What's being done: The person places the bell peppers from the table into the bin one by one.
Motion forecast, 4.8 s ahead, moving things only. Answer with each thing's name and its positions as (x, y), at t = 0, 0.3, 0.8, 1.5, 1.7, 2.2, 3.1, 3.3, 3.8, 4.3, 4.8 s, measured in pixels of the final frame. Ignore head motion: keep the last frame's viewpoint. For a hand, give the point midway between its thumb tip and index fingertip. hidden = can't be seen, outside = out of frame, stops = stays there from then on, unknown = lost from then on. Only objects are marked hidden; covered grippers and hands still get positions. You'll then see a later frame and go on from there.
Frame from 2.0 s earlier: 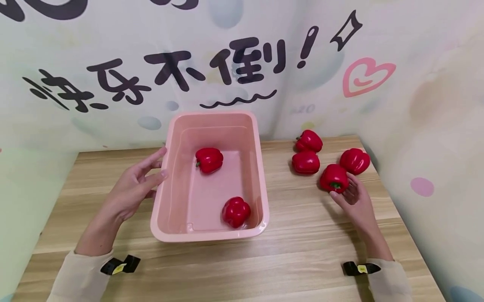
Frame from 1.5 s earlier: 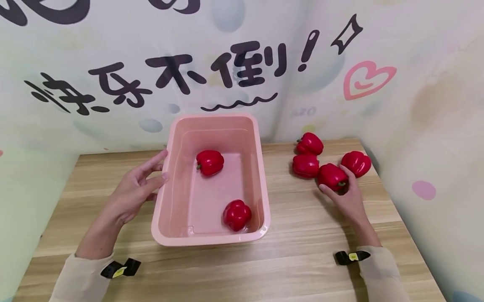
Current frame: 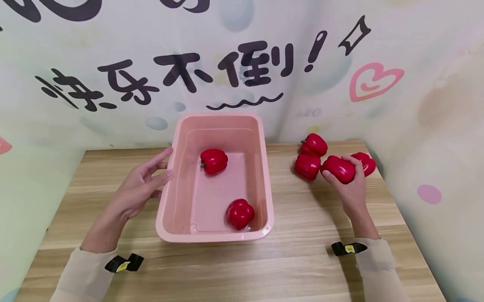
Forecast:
red bell pepper: (338, 169) (338, 167) (338, 159) (333, 146) (327, 142) (308, 135) (280, 127) (273, 125) (251, 128) (232, 138) (226, 139)
right hand: (333, 163) (333, 159) (332, 150) (325, 138) (318, 135) (300, 127) (270, 122) (262, 122) (239, 129) (222, 142) (216, 142)

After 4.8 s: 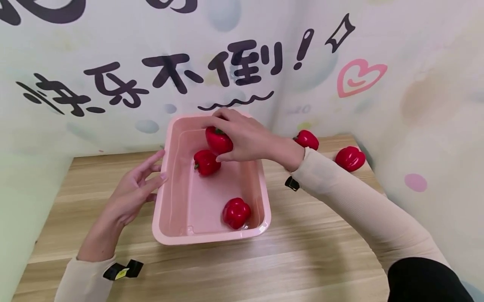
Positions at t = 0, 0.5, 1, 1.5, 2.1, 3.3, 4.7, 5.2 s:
red bell pepper: (219, 139) (233, 188) stops
right hand: (209, 142) (208, 142) (216, 145) (236, 140) (265, 137) (297, 162) (315, 183) (311, 177)

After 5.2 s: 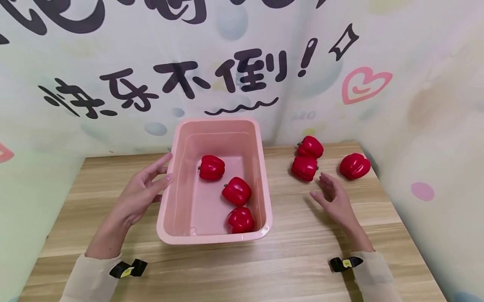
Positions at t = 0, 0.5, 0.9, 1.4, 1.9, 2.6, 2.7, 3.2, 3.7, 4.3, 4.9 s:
red bell pepper: (304, 168) (304, 168) (304, 165) (301, 164) (297, 162) (294, 163) (297, 162) (303, 164) (304, 164) (305, 156) (303, 145)
right hand: (315, 182) (310, 174) (304, 166) (297, 160) (292, 158) (291, 161) (294, 159) (300, 160) (300, 159) (300, 148) (296, 138)

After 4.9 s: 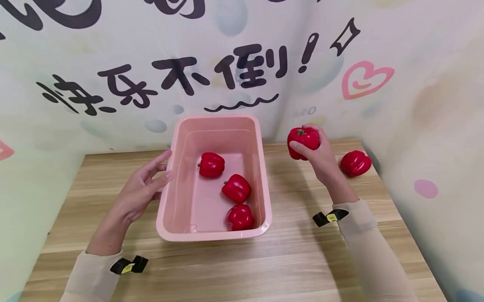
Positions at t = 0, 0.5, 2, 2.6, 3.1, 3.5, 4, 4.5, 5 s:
red bell pepper: (303, 143) (292, 133) (251, 127) (239, 129) (230, 137) (230, 148) (234, 163) stops
right hand: (296, 135) (284, 128) (242, 124) (227, 132) (221, 140) (223, 134) (232, 131) (238, 136) (261, 133)

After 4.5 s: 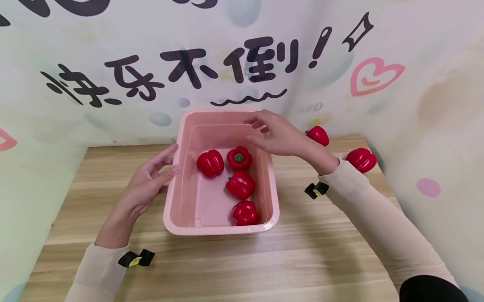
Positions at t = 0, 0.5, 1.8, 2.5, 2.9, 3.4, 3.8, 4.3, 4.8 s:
right hand: (246, 131) (268, 129) (305, 149) (319, 168) (330, 174) (343, 181) (361, 176) (365, 166) (360, 153)

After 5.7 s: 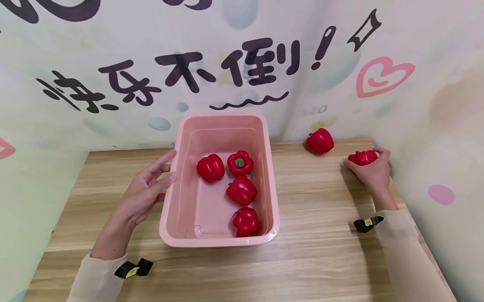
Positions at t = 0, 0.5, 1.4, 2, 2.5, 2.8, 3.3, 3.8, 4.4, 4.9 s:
red bell pepper: (364, 159) (368, 164) (362, 158) (354, 149) (344, 141) (336, 138) (317, 131) (295, 126) (267, 122) (243, 130)
right hand: (362, 152) (364, 156) (356, 149) (347, 139) (334, 131) (326, 128) (307, 122) (285, 119) (257, 118) (231, 129)

